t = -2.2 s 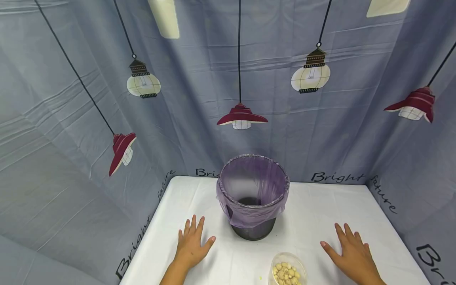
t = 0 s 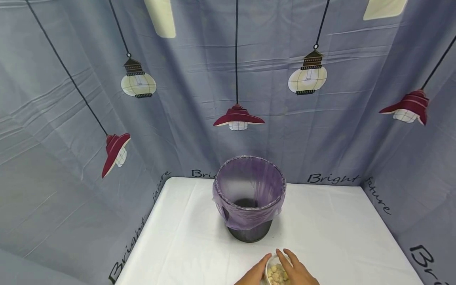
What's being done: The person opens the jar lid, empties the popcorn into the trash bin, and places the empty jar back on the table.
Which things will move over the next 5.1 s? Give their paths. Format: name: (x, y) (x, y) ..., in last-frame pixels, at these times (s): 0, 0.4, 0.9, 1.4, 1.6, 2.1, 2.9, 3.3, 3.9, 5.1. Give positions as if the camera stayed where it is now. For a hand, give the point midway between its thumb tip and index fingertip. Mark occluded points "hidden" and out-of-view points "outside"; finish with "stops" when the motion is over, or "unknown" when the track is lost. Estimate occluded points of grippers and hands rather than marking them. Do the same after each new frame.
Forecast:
clear plastic jar: (279, 274) (277, 274) (275, 275) (273, 273) (273, 273) (272, 276) (269, 263) (269, 271) (272, 270) (273, 265)
clear round jar lid: (281, 270) (279, 270) (278, 271) (276, 269) (276, 269) (277, 272) (277, 259) (279, 267) (283, 266) (282, 262)
yellow popcorn: (278, 275) (276, 275) (275, 276) (273, 274) (273, 274) (272, 278) (268, 264) (267, 273) (269, 272) (270, 267)
left hand: (279, 270) (281, 272) (281, 275) (282, 272) (282, 273) (284, 277) (279, 260) (279, 270) (282, 271) (282, 266)
right hand: (279, 269) (278, 272) (276, 272) (275, 267) (275, 267) (273, 272) (277, 254) (276, 266) (280, 257) (283, 246)

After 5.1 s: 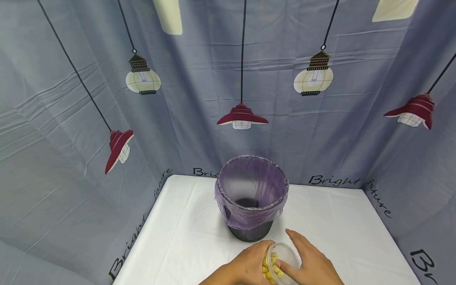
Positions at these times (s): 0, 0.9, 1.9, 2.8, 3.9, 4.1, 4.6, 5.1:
clear plastic jar: (274, 266) (273, 265) (274, 264) (272, 263) (207, 232) (204, 229) (201, 174) (234, 171)
clear round jar lid: (284, 263) (282, 261) (312, 236) hidden hidden hidden (344, 253) (344, 253)
yellow popcorn: (271, 268) (273, 266) (272, 265) (270, 264) (208, 232) (204, 229) (202, 177) (236, 173)
left hand: (283, 266) (285, 264) (279, 262) (276, 261) (213, 227) (208, 221) (206, 175) (241, 172)
right hand: (285, 247) (280, 258) (309, 233) unknown

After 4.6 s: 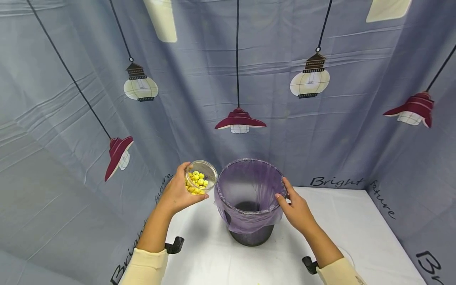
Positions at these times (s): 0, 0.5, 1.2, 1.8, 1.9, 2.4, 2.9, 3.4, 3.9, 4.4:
clear plastic jar: (199, 179) (232, 175) (246, 181) (243, 183) (243, 183) (236, 178) (209, 176) (203, 238) (243, 267) hidden
yellow popcorn: (197, 183) (230, 178) (257, 199) (253, 232) stops
left hand: (204, 180) (239, 176) (253, 186) (251, 187) (249, 187) (244, 181) (213, 177) (210, 238) (242, 267) unknown

